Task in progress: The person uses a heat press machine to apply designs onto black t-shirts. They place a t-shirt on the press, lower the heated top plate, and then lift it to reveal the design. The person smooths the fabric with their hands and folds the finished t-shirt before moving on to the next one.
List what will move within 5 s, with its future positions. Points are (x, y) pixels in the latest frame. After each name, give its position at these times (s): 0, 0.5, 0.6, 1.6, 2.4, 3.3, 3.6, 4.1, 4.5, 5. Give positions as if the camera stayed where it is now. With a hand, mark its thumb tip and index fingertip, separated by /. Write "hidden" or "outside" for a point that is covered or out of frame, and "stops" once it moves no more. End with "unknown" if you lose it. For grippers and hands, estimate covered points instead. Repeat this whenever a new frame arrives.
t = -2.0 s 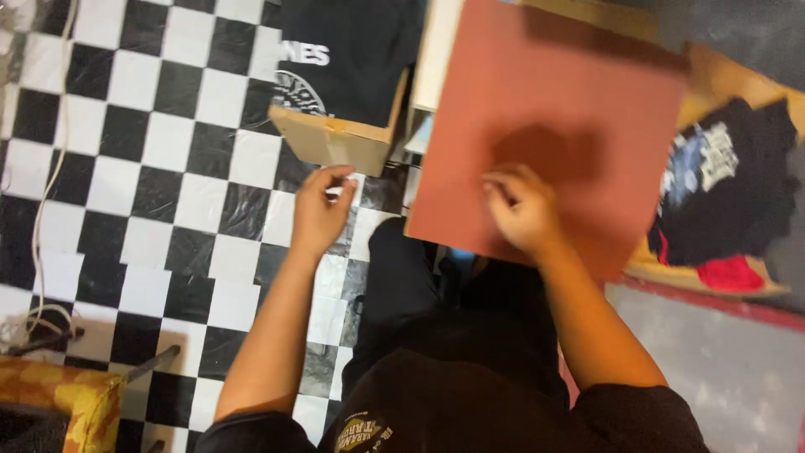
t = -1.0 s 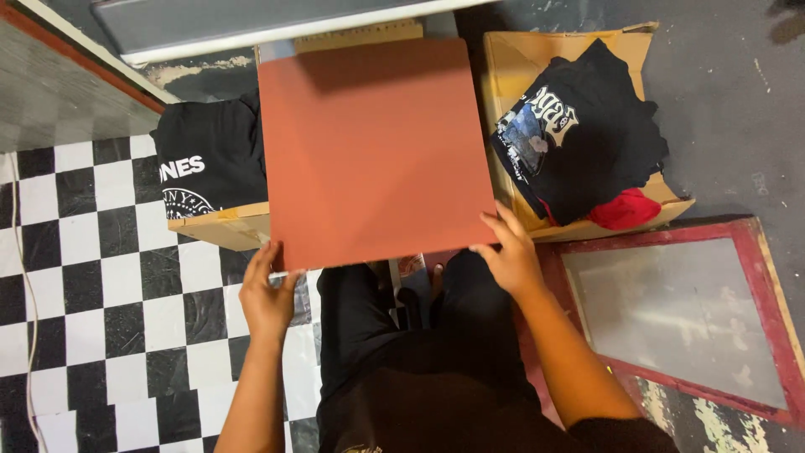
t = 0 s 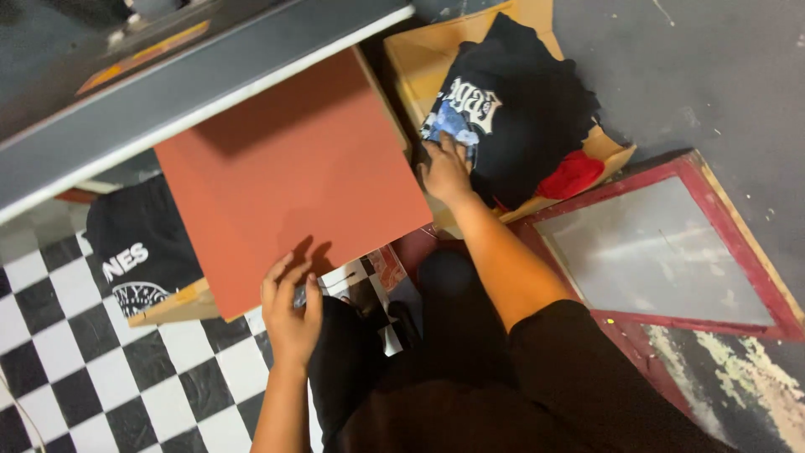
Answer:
black Seringai wolf-print t-shirt: (509, 113) (500, 126) (500, 135) (379, 304) (339, 291) (335, 314) (338, 321) (361, 335) (366, 322) (369, 278)
left hand: (313, 278)/(306, 266) (324, 280)/(323, 270) (328, 281)/(328, 272) (321, 293)/(335, 288) (260, 360)/(240, 358) (280, 317)/(290, 310) (272, 329)/(271, 320) (330, 328)/(327, 313) (333, 303)/(329, 303) (313, 318)/(293, 301)
right hand: (421, 168)/(424, 142) (442, 151)/(451, 144) (448, 161)/(456, 146) (406, 286)/(420, 241) (391, 242)/(395, 226) (376, 332)/(350, 297) (383, 308)/(369, 294) (354, 320)/(349, 312) (352, 304)/(354, 295) (424, 227)/(433, 220)

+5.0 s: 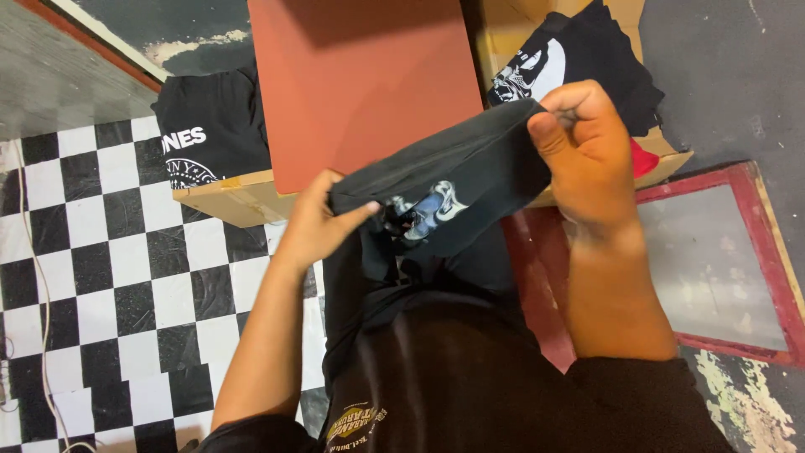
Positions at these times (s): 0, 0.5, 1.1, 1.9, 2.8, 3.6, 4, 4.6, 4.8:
red-brown square press pad: (365, 76) (365, 76) (365, 76) (365, 76) (365, 76) (355, 87) (362, 110) stops
black Seringai wolf-print t-shirt: (434, 189) (400, 183) (388, 184) (381, 170) (379, 153) (389, 204) (391, 206) (393, 233) (391, 225)
left hand: (376, 209)/(360, 190) (304, 188)/(283, 179) (273, 173)/(266, 162) (250, 109)/(217, 110) (289, 175)/(264, 172) (299, 220)/(260, 206) (297, 181)/(280, 164) (288, 244)/(274, 232) (263, 229)/(260, 232)
right hand: (537, 119)/(543, 118) (510, 126)/(521, 113) (508, 120)/(517, 108) (509, 67)/(520, 55) (474, 147)/(493, 141) (490, 179)/(505, 171) (482, 137)/(493, 125) (516, 222)/(510, 173) (525, 207)/(532, 201)

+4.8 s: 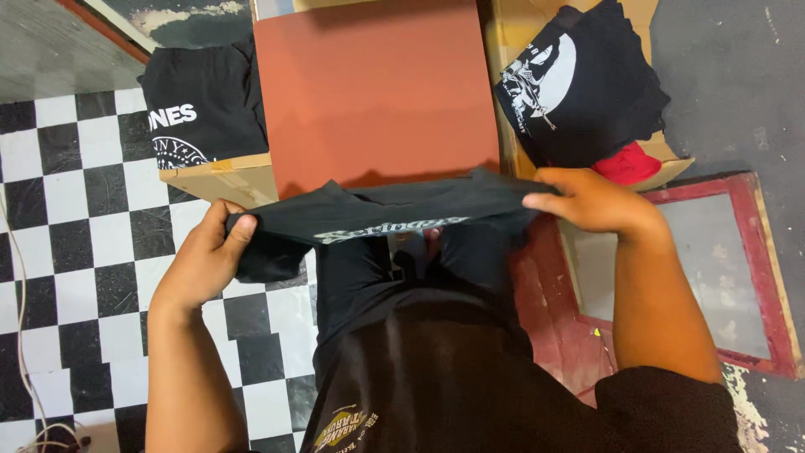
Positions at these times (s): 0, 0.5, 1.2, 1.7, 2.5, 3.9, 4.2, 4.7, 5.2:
black Seringai wolf-print t-shirt: (390, 220) (383, 169) (377, 142) (383, 147) (385, 161) (380, 125) (380, 131) (377, 133) (378, 126)
left hand: (253, 219)/(249, 222) (186, 96)/(185, 103) (285, 213)/(278, 216) (256, 225)/(254, 224) (176, 147)/(161, 129) (252, 217)/(261, 227) (258, 224)/(259, 238) (268, 204)/(251, 198) (315, 242)/(273, 198)
right hand: (529, 208)/(534, 201) (552, 60)/(555, 49) (491, 179)/(500, 177) (527, 176)/(539, 178) (601, 76)/(595, 63) (529, 164)/(536, 164) (512, 190)/(517, 186) (500, 165)/(519, 147) (475, 221)/(493, 169)

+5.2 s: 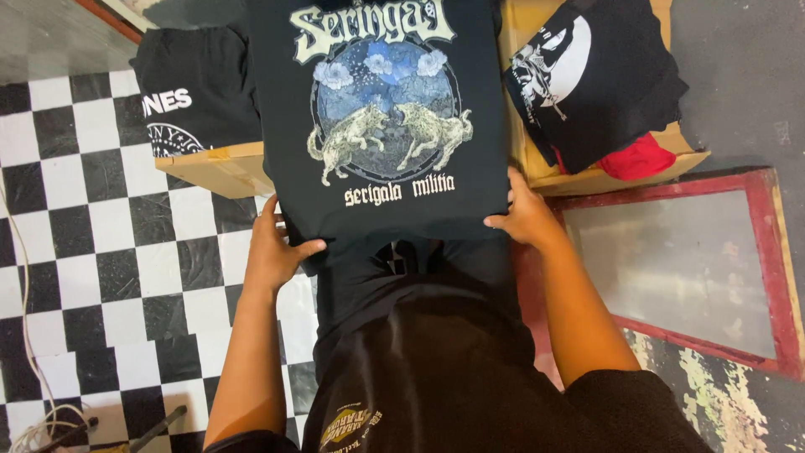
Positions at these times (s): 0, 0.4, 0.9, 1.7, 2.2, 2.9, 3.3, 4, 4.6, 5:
black Seringai wolf-print t-shirt: (385, 120) (393, 116) (387, 116) (380, 87) (379, 50) (374, 25) (365, 13) outside stops
left hand: (320, 241)/(276, 196) (294, 249)/(277, 206) (296, 261)/(281, 222) (312, 227)/(265, 185) (301, 174)/(264, 146) (301, 152)/(265, 121) (333, 154)/(294, 110) (351, 113)/(329, 84) (377, 116)/(355, 76) (348, 139)/(318, 104)
right hand: (485, 219)/(505, 165) (512, 229)/(520, 171) (514, 237)/(515, 183) (484, 203)/(507, 160) (486, 148)/(503, 117) (480, 126)/(499, 92) (439, 140)/(456, 91) (416, 108)/(434, 65) (403, 116)/(414, 73) (448, 113)/(467, 78)

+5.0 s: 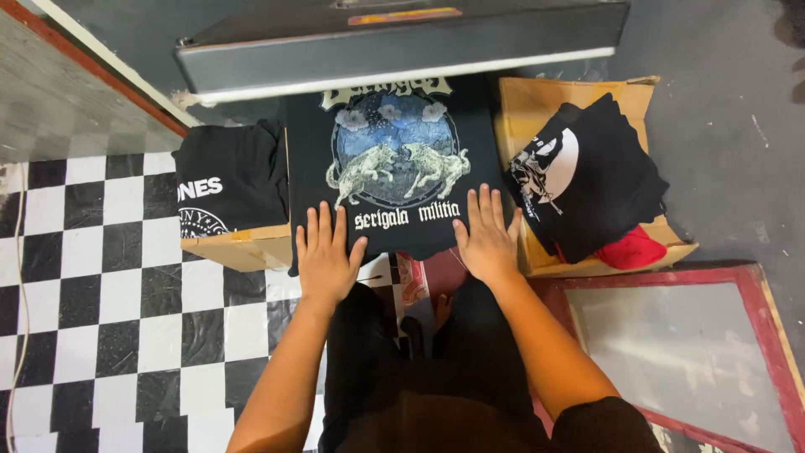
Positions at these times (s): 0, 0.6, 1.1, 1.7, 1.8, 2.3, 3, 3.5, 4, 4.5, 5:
black heat press top plate with lever handle: (402, 35) (402, 35) (402, 35) (402, 35) (402, 35) (417, 46) (418, 76) (411, 111) (416, 165) stops
left hand: (364, 240)/(339, 208) (360, 229)/(338, 193) (383, 202)/(378, 176) unknown
right hand: (457, 222)/(475, 191) (425, 226)/(429, 194) (437, 194)/(440, 163) unknown

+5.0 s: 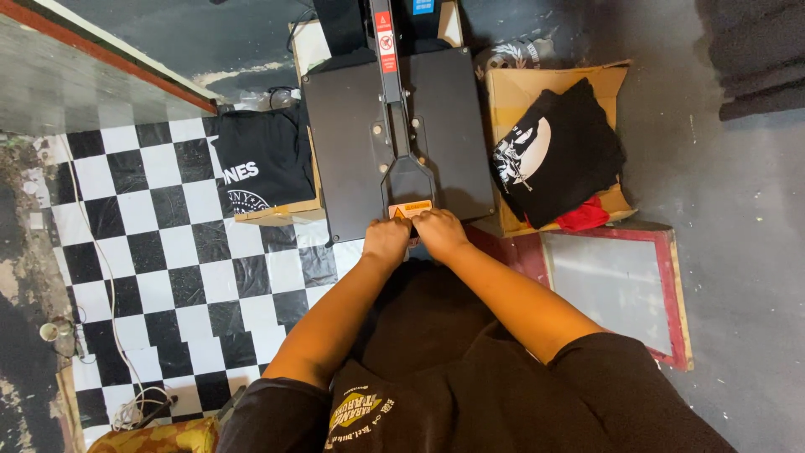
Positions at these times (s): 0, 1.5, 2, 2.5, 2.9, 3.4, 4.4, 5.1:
black heat press top plate with lever handle: (400, 142) (396, 150) (397, 148) (413, 143) (411, 95) (411, 100) (398, 99) hidden
left hand: (397, 236)/(402, 230) (395, 241)/(400, 225) (404, 249)/(402, 231) (400, 112)/(369, 73) outside outside (395, 260)/(396, 239) (356, 230)/(342, 208)
right hand: (425, 230)/(421, 226) (422, 235)/(411, 224) (426, 246)/(424, 232) (439, 97)/(462, 63) outside outside (426, 229)/(422, 212) (447, 212)/(456, 191)

